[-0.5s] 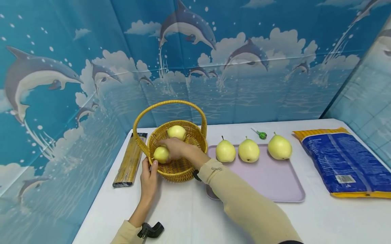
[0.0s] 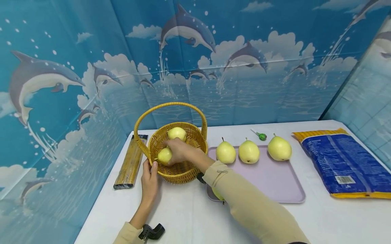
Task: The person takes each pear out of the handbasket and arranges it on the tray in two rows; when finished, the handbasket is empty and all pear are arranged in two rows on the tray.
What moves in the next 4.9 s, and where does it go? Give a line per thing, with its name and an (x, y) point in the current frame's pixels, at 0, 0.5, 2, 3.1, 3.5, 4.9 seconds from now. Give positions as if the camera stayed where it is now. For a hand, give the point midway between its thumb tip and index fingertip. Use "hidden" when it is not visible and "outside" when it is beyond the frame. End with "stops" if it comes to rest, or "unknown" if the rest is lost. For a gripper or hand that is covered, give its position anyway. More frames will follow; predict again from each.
yellow-green pear: (166, 156) (177, 148) (254, 184) (258, 186) (261, 186) (258, 184)
right hand: (171, 156) (183, 149) (259, 179) (260, 179) (262, 179) (259, 154)

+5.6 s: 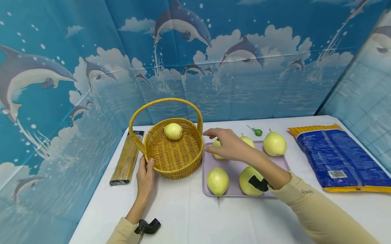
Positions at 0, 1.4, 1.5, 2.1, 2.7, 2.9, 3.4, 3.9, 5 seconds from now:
yellow-green pear: (173, 131) (172, 131) (173, 131) (166, 138) (159, 149) (160, 150) (165, 147) (182, 153) (261, 156)
right hand: (210, 141) (181, 124) (181, 122) (173, 132) (164, 147) (165, 147) (170, 144) (188, 149) (269, 150)

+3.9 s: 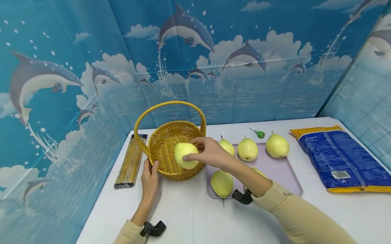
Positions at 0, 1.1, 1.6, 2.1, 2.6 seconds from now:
yellow-green pear: (186, 155) (265, 157) (285, 171) (288, 181) (291, 177)
right hand: (192, 151) (272, 151) (291, 163) (293, 171) (292, 168)

